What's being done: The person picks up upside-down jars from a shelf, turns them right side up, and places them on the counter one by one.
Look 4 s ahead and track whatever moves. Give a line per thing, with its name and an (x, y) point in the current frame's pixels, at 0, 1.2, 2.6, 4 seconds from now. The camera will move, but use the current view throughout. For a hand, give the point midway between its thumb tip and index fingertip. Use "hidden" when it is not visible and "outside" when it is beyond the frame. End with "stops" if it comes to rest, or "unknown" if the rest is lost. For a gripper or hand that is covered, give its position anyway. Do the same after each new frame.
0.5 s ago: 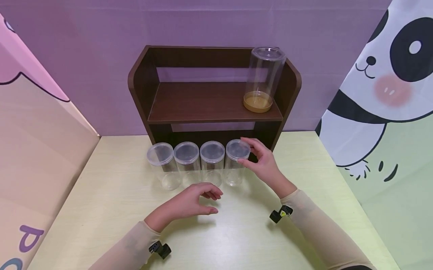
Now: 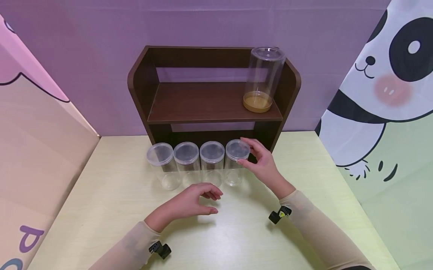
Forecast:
left hand: (214, 201) (214, 201) (145, 128) (137, 104)
right hand: (232, 150) (241, 149) (244, 161) (249, 136)

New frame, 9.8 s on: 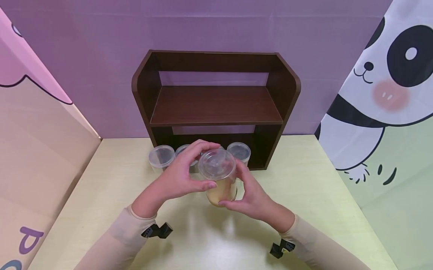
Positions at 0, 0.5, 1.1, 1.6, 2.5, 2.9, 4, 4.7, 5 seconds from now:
clear plastic jar with tan lid: (219, 178) (218, 176) (215, 174) (211, 173) (216, 172) (216, 169) (218, 172) (224, 178) (224, 181)
left hand: (213, 165) (210, 163) (207, 161) (198, 161) (186, 168) (185, 168) (189, 177) (202, 191) (208, 196)
right hand: (217, 179) (217, 183) (217, 185) (223, 184) (235, 169) (237, 169) (240, 165) (236, 164) (231, 166)

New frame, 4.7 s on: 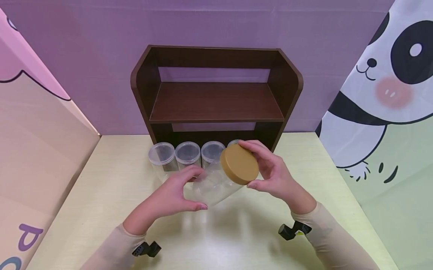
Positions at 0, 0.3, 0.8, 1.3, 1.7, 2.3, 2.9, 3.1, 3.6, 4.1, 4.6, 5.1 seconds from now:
clear plastic jar with tan lid: (224, 176) (224, 179) (226, 181) (226, 182) (234, 181) (257, 171) (264, 162) (263, 161) (262, 164) stops
left hand: (202, 189) (209, 194) (215, 195) (218, 193) (216, 194) (214, 193) stops
right hand: (236, 162) (232, 164) (227, 167) (226, 168) (233, 166) (255, 157) (264, 149) (264, 149) (261, 153) (259, 155) stops

